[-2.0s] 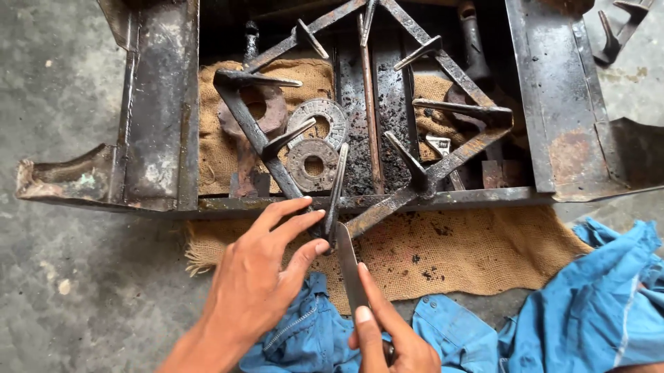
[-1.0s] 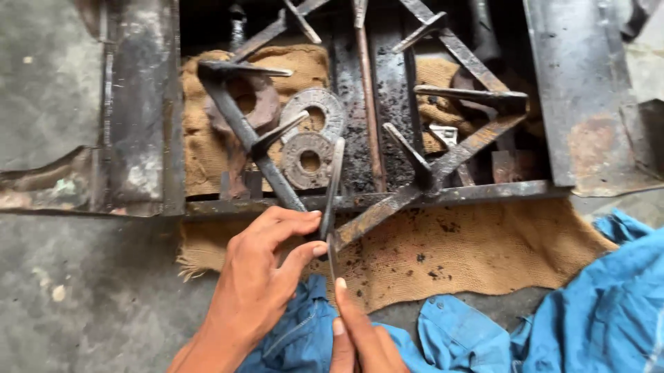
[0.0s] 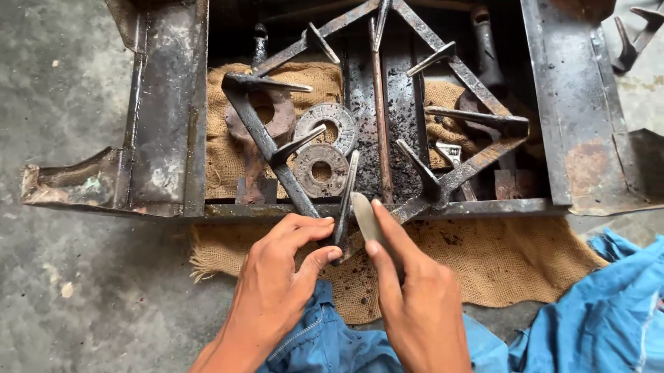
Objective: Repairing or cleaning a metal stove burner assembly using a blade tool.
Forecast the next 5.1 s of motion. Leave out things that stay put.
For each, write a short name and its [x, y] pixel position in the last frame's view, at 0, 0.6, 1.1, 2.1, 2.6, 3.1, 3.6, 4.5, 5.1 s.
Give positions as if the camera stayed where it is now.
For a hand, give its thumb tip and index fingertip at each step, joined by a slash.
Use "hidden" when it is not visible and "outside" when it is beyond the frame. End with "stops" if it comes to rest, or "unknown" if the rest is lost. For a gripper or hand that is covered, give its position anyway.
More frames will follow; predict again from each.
steel knife with wooden handle: [382, 247] [389, 225] [372, 232] [430, 266] [459, 283] [365, 234] [420, 232] [392, 237] [368, 247]
left hand: [332, 251]/[329, 227] [335, 249]/[331, 226] [336, 247]/[332, 223] [333, 250]/[332, 229] [344, 247]/[342, 223] [343, 245]/[347, 230] [341, 243]/[344, 227] [344, 241]/[346, 225] [345, 246]/[346, 230]
right hand: [381, 244]/[384, 207] [387, 222]/[376, 182] [375, 244]/[367, 203] unknown

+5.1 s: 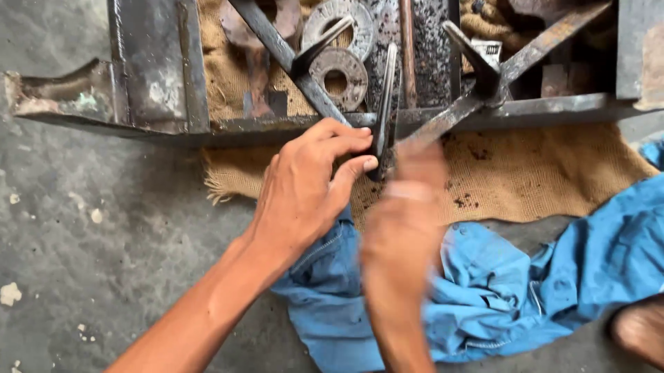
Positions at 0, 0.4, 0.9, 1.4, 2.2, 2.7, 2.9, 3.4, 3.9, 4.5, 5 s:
steel knife with wooden handle: [394, 166] [391, 154] [482, 152] [388, 155] [464, 144] [388, 158] [494, 161] [392, 158] [511, 146] [481, 155] [517, 153]
right hand: [408, 203]/[418, 176] [418, 187]/[428, 146] [454, 194]/[439, 162] [419, 197]/[405, 171] [432, 200]/[442, 155] [414, 193]/[415, 155] [467, 196]/[473, 148] [418, 178]/[412, 136] [473, 183]/[474, 155] [475, 194]/[465, 179] [433, 195]/[428, 181]

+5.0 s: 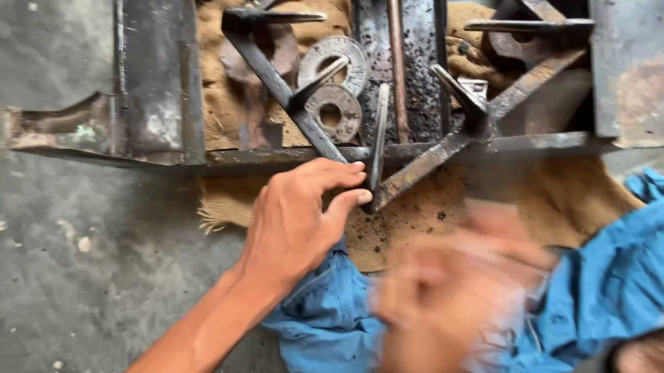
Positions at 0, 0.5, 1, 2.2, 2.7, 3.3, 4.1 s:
steel knife with wooden handle: [496, 186] [376, 198] [448, 177] [450, 188] [509, 196] [389, 201] [408, 205]
right hand: [419, 225]/[414, 209] [389, 222]/[380, 214] [449, 219]/[447, 210] [449, 235]/[438, 225] [430, 256]/[410, 269] [397, 234]/[363, 245] [420, 239]/[377, 268]

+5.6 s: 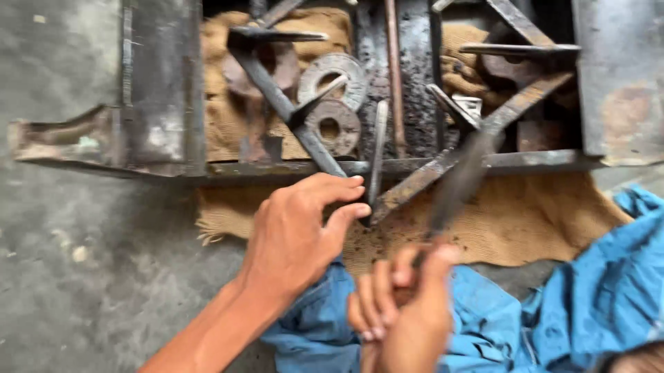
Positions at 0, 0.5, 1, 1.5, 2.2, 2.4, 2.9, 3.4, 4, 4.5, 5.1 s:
steel knife with wooden handle: [443, 216] [402, 220] [436, 213] [406, 252] [430, 283] [443, 259] [429, 282] [452, 281] [440, 209] [421, 188] [436, 189]
left hand: [358, 213]/[354, 195] [356, 213]/[354, 195] [356, 209]/[352, 192] [348, 211]/[346, 193] [347, 210]/[344, 192] [348, 213]/[345, 193] [345, 210]/[343, 191] [348, 209]/[346, 192] [347, 214]/[346, 195] [353, 218]/[346, 194] [348, 219]/[345, 197]
right hand: [449, 255]/[401, 282] [440, 251]/[396, 290] [441, 254]/[406, 256] [433, 277]/[426, 234] [456, 308]/[451, 271] [466, 290]/[459, 251] [458, 308]/[447, 274] [460, 307]/[457, 269] [437, 229]/[431, 221] [425, 205]/[419, 204] [428, 197]/[428, 202]

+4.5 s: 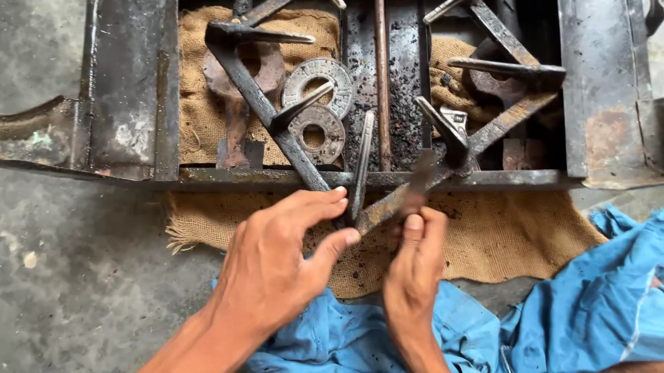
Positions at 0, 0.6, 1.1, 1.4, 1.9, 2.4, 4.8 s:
steel knife with wooden handle: [412, 202] [427, 204] [409, 217] [374, 260] [412, 210] [393, 240] [522, 295]
right hand: [415, 219]/[410, 217] [419, 212]/[418, 216] [395, 233]/[396, 236] [362, 267]/[361, 268] [401, 227]/[393, 236] [378, 264]/[377, 251] [526, 307]/[497, 296]

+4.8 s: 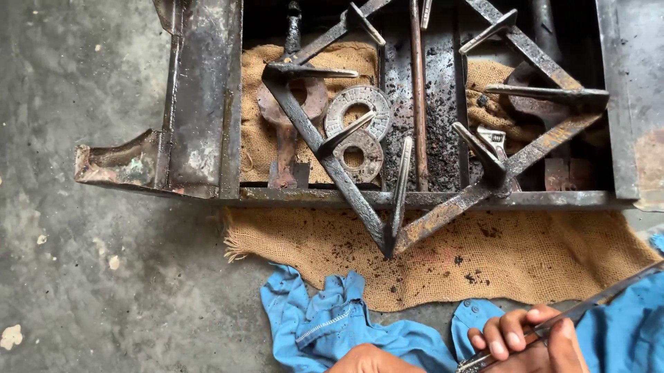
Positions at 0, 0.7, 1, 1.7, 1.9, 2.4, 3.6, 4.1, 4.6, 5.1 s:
steel knife with wooden handle: [565, 316] [547, 309] [546, 309] [542, 305] [468, 272] [474, 248] [397, 303] [402, 336] [376, 335] [412, 314]
right hand: [570, 329]/[537, 315] [549, 322]/[518, 317] [549, 322]/[518, 318] [536, 318]/[505, 309] [475, 295]/[476, 273] [467, 258]/[487, 220] [402, 307]/[427, 263] [411, 351]/[424, 309] [379, 350]/[398, 309] [419, 329]/[431, 282]

